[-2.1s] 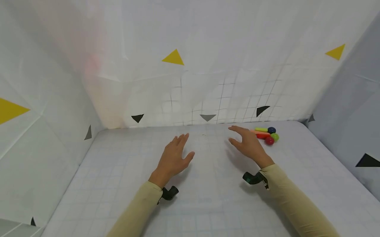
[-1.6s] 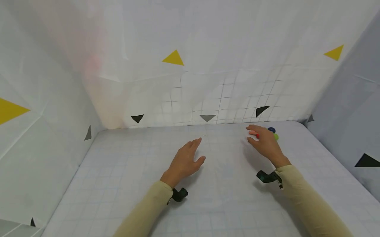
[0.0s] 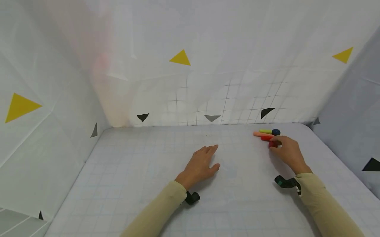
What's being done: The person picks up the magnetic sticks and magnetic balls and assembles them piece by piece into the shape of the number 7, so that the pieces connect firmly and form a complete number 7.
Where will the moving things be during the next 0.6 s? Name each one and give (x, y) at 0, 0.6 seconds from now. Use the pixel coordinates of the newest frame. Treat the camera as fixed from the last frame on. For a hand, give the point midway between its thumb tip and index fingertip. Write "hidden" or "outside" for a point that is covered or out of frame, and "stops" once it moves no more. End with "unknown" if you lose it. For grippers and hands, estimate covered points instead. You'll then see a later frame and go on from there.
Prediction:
red magnetic ball: (273, 144) (262, 142)
right hand: (274, 146) (264, 142)

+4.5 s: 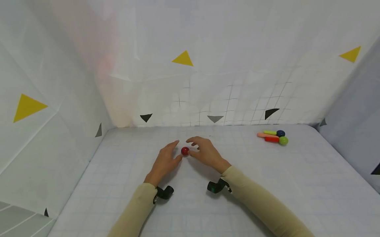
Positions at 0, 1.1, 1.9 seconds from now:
red magnetic ball: (185, 151) (178, 149) (177, 149)
right hand: (191, 147) (208, 145) (214, 140)

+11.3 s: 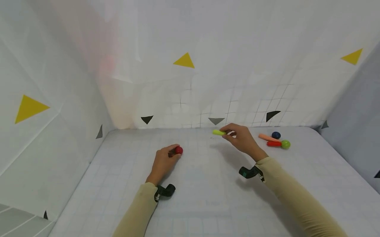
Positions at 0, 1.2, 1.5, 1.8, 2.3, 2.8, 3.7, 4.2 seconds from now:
yellow magnetic stick: (219, 133) (205, 139) (202, 140) (200, 141) (196, 144) (193, 147) stops
right hand: (225, 134) (211, 140) (208, 141) (206, 142) (203, 145) (200, 148) stops

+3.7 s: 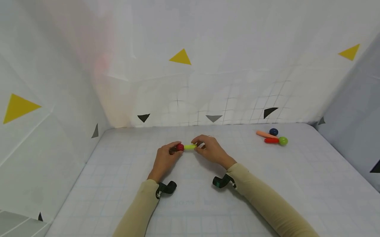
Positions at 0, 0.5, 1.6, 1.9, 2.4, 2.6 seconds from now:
right hand: (198, 146) (199, 147) (214, 143) (221, 141) (231, 136) (237, 133)

